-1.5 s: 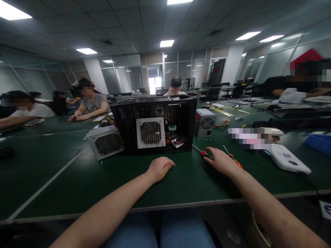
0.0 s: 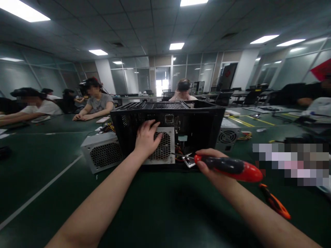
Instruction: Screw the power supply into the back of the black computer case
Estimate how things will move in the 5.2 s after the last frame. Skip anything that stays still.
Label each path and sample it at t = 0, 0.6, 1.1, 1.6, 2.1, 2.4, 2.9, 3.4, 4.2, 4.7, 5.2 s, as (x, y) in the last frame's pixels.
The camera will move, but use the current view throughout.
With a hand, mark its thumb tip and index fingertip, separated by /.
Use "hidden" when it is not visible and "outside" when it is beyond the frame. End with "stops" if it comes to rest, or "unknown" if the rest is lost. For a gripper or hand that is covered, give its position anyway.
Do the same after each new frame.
red and black screwdriver: (215, 164) (214, 182) (211, 181) (210, 180) (210, 181) (207, 175) (199, 175) (197, 170) (194, 164) (181, 166) (182, 172)
right hand: (198, 161)/(199, 156) (190, 170)/(190, 166) (187, 169)/(188, 165) (187, 168)/(188, 165) (186, 168)/(187, 165) (188, 167)/(195, 147) (198, 185)/(192, 159) (199, 174)/(196, 167) (195, 165)/(199, 160) (200, 186)/(173, 176) (200, 183)/(178, 182)

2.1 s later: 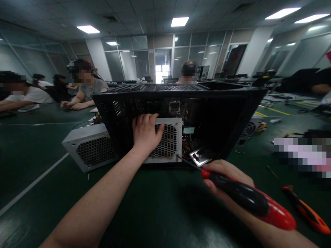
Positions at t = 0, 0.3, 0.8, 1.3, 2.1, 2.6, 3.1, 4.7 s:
red and black screwdriver: (230, 187) (227, 180) (227, 184) (224, 177) (219, 180) (192, 179) (196, 182) (207, 174)
right hand: (203, 175)/(204, 170) (204, 173)/(217, 147) (232, 213)/(216, 167) (229, 190)/(228, 182) (231, 183)/(232, 172) (250, 230)/(192, 200) (239, 214)/(197, 206) (231, 194)/(205, 181)

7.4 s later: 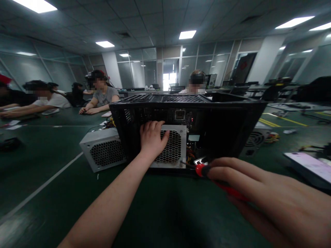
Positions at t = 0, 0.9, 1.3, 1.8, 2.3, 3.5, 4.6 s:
red and black screwdriver: (211, 174) (218, 165) (210, 161) (209, 167) (213, 169) (214, 171) (224, 180)
right hand: (241, 197)/(206, 173) (218, 164)/(224, 163) (213, 162)/(207, 157) (233, 179)/(207, 176) (224, 177)/(212, 171) (231, 179)/(210, 169) (218, 182)/(213, 178)

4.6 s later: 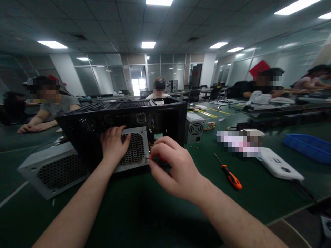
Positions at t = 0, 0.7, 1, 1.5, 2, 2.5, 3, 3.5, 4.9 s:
red and black screwdriver: (156, 158) (160, 159) (168, 157) (161, 171) (160, 167) (169, 150) (163, 162) stops
right hand: (152, 161)/(149, 159) (155, 167)/(160, 155) (164, 156)/(173, 146) (159, 181)/(157, 179) (163, 178)/(158, 173) (173, 150)/(176, 140) (172, 172)/(166, 158) (171, 172)/(163, 164) (170, 169)/(166, 170)

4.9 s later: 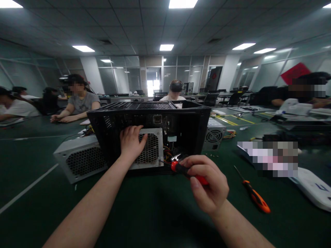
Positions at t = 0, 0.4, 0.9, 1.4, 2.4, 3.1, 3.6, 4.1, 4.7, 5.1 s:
red and black screwdriver: (184, 170) (183, 171) (183, 171) (176, 182) (181, 178) (180, 181) (181, 178) (169, 185) (173, 184) (174, 187)
left hand: (146, 134)/(143, 127) (146, 134)/(143, 127) (146, 134)/(143, 127) (145, 134)/(143, 127) (164, 200)/(164, 198) (164, 202)/(165, 199) stops
right hand: (192, 177)/(188, 177) (191, 175)/(187, 178) (190, 178)/(186, 177) (182, 194)/(177, 180) (185, 180)/(189, 176) (186, 195)/(185, 180) (187, 175)/(195, 180) (176, 196)/(166, 194) (181, 196)/(178, 184) (189, 202)/(176, 198)

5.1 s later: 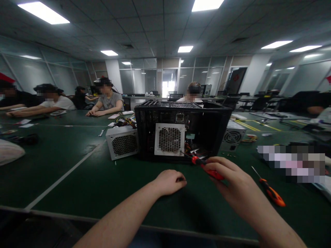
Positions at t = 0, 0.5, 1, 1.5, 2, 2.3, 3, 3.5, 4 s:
right hand: (214, 173)/(203, 171) (205, 167)/(203, 158) (209, 162)/(216, 149) (205, 167)/(205, 158) (208, 162)/(216, 162) (212, 166)/(219, 153) (205, 166)/(208, 159) (208, 164)/(211, 159) (208, 171)/(204, 164)

